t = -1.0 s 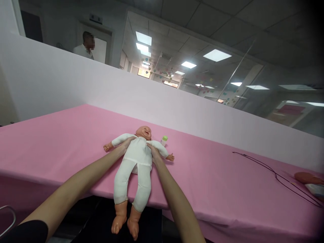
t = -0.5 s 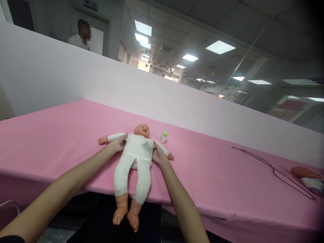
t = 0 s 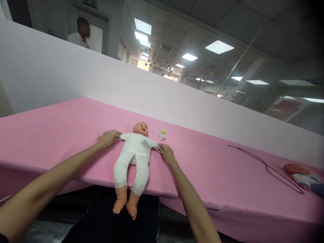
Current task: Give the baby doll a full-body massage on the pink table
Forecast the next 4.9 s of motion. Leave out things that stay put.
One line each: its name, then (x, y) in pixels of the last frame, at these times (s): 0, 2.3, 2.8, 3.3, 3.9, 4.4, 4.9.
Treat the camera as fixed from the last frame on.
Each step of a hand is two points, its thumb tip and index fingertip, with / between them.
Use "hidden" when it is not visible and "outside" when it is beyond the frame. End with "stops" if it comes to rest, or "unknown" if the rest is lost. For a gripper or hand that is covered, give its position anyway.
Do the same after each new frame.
baby doll in white bodysuit: (135, 151) (123, 151) (123, 151) (123, 151) (137, 146) stops
left hand: (121, 138)/(122, 139) (117, 144)/(141, 138) (111, 166)/(138, 153) (146, 143)/(148, 143) (143, 121)/(142, 124) (142, 122)/(140, 127) (142, 121)/(139, 127)
right hand: (158, 147)/(157, 148) (124, 159)/(132, 134) (118, 190)/(132, 156) (146, 138)/(145, 136) (151, 120)/(148, 123) (146, 122)/(145, 124) (147, 122)/(144, 124)

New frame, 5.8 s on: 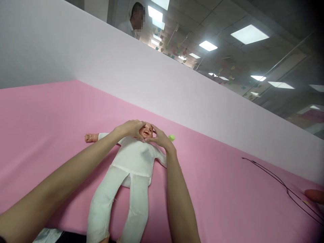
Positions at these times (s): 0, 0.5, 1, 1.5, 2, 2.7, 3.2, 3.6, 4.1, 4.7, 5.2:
left hand: (144, 140)/(145, 131) (143, 140)/(143, 131) (143, 140)/(142, 131) (140, 130)/(140, 132) (134, 136)/(133, 133) (105, 144)/(105, 138) unknown
right hand: (145, 138)/(146, 125) (145, 141)/(147, 125) (145, 141)/(147, 126) (151, 132)/(149, 125) (156, 138)/(155, 134) (174, 158)/(178, 166) (160, 167)/(166, 172) (171, 171)/(172, 160) (176, 154)/(176, 150) (151, 166)/(144, 161) (171, 154)/(177, 147)

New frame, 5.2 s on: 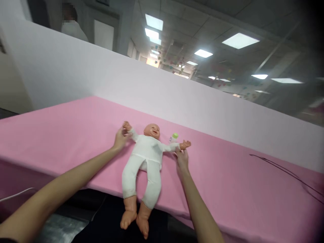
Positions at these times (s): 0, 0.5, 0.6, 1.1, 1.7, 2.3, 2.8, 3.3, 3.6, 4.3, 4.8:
left hand: (133, 133)/(131, 130) (139, 138)/(141, 135) (133, 133)/(132, 130) (141, 147)/(145, 146) (134, 136)/(133, 132) (131, 133)/(129, 132) (140, 147)/(144, 146) (131, 133)/(129, 132) (141, 148)/(145, 147) (134, 136)/(134, 133) (136, 138)/(136, 131)

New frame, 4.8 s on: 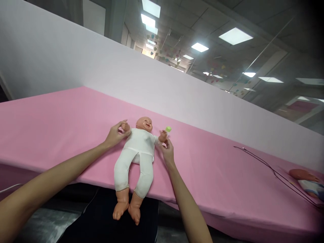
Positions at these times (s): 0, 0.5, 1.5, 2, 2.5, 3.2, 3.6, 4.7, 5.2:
left hand: (129, 130)/(128, 124) (112, 123)/(107, 122) unknown
right hand: (159, 143)/(160, 137) (175, 143)/(176, 145) (168, 133)/(168, 126) (160, 125)/(159, 117) (141, 135)/(148, 120) (152, 140)/(151, 139) (157, 142)/(163, 140) (174, 148)/(179, 150) (165, 142)/(167, 143)

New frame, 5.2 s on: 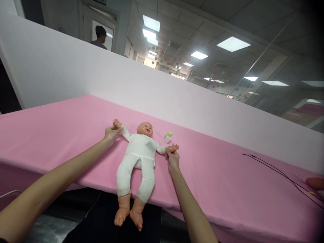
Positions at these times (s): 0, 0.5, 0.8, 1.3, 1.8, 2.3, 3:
left hand: (124, 127)/(120, 128) (136, 128)/(133, 129) (138, 128)/(134, 129) (129, 145)/(127, 146) (138, 128)/(133, 130) (120, 147)/(126, 147) (136, 129)/(133, 132)
right hand: (167, 147)/(168, 148) (158, 135)/(158, 137) (160, 135)/(159, 135) (161, 155)/(158, 152) (157, 136)/(156, 138) (160, 161)/(158, 156) unknown

